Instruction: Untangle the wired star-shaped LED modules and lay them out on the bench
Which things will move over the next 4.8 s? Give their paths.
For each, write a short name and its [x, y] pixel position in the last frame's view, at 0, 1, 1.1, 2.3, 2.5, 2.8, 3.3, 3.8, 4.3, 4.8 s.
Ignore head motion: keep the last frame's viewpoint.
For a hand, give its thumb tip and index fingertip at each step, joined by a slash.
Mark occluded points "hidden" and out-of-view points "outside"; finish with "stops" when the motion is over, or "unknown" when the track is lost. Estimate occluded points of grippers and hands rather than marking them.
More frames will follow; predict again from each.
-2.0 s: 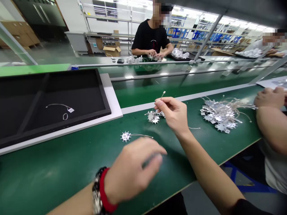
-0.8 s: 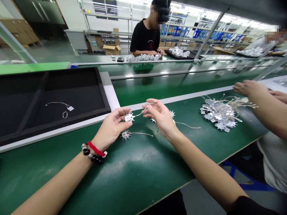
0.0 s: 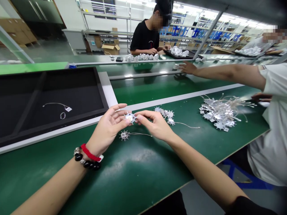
white star-shaped LED module with wire: [130, 118] [131, 120] [130, 120] [125, 122] [126, 122] [124, 124] [113, 128] hidden hidden hidden
white star-shaped LED module with wire: [154, 119] [154, 119] [154, 119] [154, 119] [154, 119] [154, 119] [154, 119] [135, 123] [134, 130] [128, 124]
left hand: [133, 118]/[126, 105] [134, 121]/[130, 109] [133, 120]/[129, 110] [128, 126]/[126, 118] [129, 125]/[126, 118] [126, 125]/[126, 121] [116, 130]/[114, 127] [137, 132]/[134, 112] [138, 125]/[141, 126] [126, 114]/[135, 116]
right hand: [137, 117]/[132, 119] [136, 119]/[140, 125] [136, 118]/[138, 126] [129, 122]/[129, 124] [130, 121]/[129, 123] [139, 117]/[135, 115] [150, 110]/[146, 111] [146, 109]/[142, 110] [147, 104]/[145, 105] [145, 112]/[144, 103]

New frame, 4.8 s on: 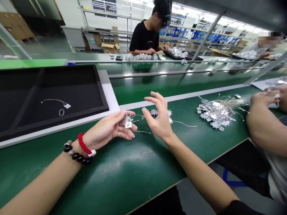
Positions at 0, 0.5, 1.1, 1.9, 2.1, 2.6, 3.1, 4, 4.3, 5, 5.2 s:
left hand: [125, 112]/[134, 114] [133, 115]/[135, 108] [134, 121]/[138, 110] [136, 124]/[138, 114] [135, 124]/[136, 114] [134, 124]/[136, 120] [132, 119]/[134, 115] [133, 120]/[136, 115] [136, 124]/[138, 120] [136, 123]/[140, 117] [134, 121]/[137, 116]
right hand: [144, 110]/[144, 101] [133, 123]/[133, 115] [137, 116]/[135, 116] [134, 123]/[133, 127] [134, 123]/[135, 128] [134, 124]/[136, 133] [133, 123]/[132, 123] [134, 122]/[134, 119] [133, 123]/[134, 127] [134, 120]/[137, 126] [136, 118]/[133, 123]

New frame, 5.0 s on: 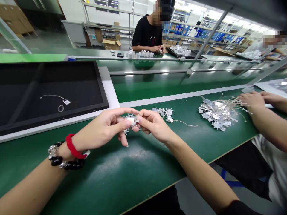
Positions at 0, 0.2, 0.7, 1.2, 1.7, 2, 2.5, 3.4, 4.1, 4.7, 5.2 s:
white star-shaped LED module with wire: [131, 121] [128, 119] [129, 120] [123, 146] stops
white star-shaped LED module with wire: [154, 110] [154, 110] [154, 110] [154, 110] [154, 110] [155, 112] [152, 106] [131, 117] [129, 120] [132, 122] [132, 124]
left hand: [136, 121]/[140, 114] [135, 119]/[137, 114] [132, 116]/[132, 110] [127, 111]/[127, 110] [126, 112]/[127, 112] [128, 113]/[128, 113] [131, 116]/[131, 116] [135, 124]/[134, 113] [134, 126]/[135, 115] [137, 128]/[137, 116] [135, 128]/[138, 120]
right hand: [135, 117]/[138, 123] [137, 116]/[134, 121] [134, 117]/[138, 124] [127, 141]/[134, 143] [147, 111]/[147, 110] [154, 114]/[152, 112] [156, 98]/[156, 101] [154, 100]/[157, 91] [135, 122]/[133, 114] [137, 118]/[140, 125] [136, 120]/[140, 128]

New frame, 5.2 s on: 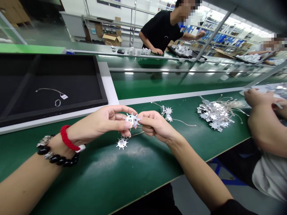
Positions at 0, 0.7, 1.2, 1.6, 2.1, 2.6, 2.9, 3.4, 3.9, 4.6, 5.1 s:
white star-shaped LED module with wire: [132, 121] [131, 119] [130, 120] [129, 118] [128, 111] stops
white star-shaped LED module with wire: [162, 111] [162, 111] [162, 111] [162, 111] [162, 111] [162, 111] [162, 111] [162, 111] [159, 102] [133, 112] [130, 113]
left hand: [135, 125]/[137, 117] [136, 123]/[140, 115] [134, 124]/[139, 116] [133, 121]/[135, 113] [125, 110]/[124, 108] [127, 115]/[125, 113] [126, 112]/[124, 110] [127, 111]/[126, 110] [131, 114]/[130, 114] [135, 110]/[138, 108] [133, 112]/[129, 109]
right hand: [136, 118]/[139, 125] [136, 118]/[140, 125] [137, 120]/[138, 127] [133, 119]/[136, 124] [132, 111]/[135, 115] [133, 111]/[135, 114] [143, 99]/[141, 103] [165, 103]/[169, 91] [164, 98]/[162, 102] [142, 108]/[142, 111] [137, 114]/[132, 111]

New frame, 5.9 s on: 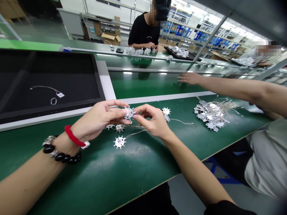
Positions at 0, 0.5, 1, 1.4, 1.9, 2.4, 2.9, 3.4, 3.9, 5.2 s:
white star-shaped LED module with wire: [129, 113] [128, 112] [128, 110] [128, 110] [132, 127] [133, 135] [132, 136] [129, 117] [131, 113] [131, 115]
left hand: [134, 110]/[129, 107] [133, 109]/[128, 106] [126, 110]/[129, 109] [129, 109]/[127, 105] [133, 126]/[136, 121] [134, 133]/[137, 130] [129, 133]/[136, 133] [131, 117]/[131, 112] [130, 114]/[132, 111] [135, 115]/[130, 110]
right hand: [133, 117]/[134, 116] [131, 118]/[131, 117] [139, 114]/[134, 116] [137, 112]/[132, 114] [134, 129]/[134, 139] [133, 131]/[142, 147] [132, 135]/[137, 147] [132, 121]/[131, 123] [135, 116]/[131, 119] [136, 112]/[133, 119]

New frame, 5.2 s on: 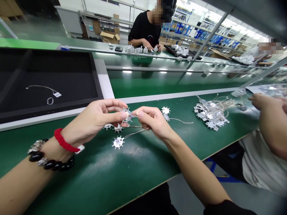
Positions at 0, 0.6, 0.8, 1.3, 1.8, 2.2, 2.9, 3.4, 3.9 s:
white star-shaped LED module with wire: [127, 116] [131, 114] [134, 119] stops
white star-shaped LED module with wire: [165, 110] [165, 110] [165, 110] [165, 110] [165, 111] [152, 100] [133, 110] [128, 113] [126, 118]
left hand: [133, 115]/[128, 110] [130, 111]/[127, 104] [127, 107]/[124, 102] [126, 107]/[125, 104] [125, 107]/[125, 105] [129, 111]/[128, 109] [134, 116]/[133, 106] [132, 113]/[134, 106] [130, 110]/[129, 102]
right hand: [134, 112]/[131, 119] [135, 113]/[139, 118] [137, 115]/[142, 120] [139, 114]/[144, 116] [164, 109]/[167, 111] [156, 98]/[158, 100] [139, 106]/[141, 107] [136, 109]/[136, 109] [135, 115]/[134, 117]

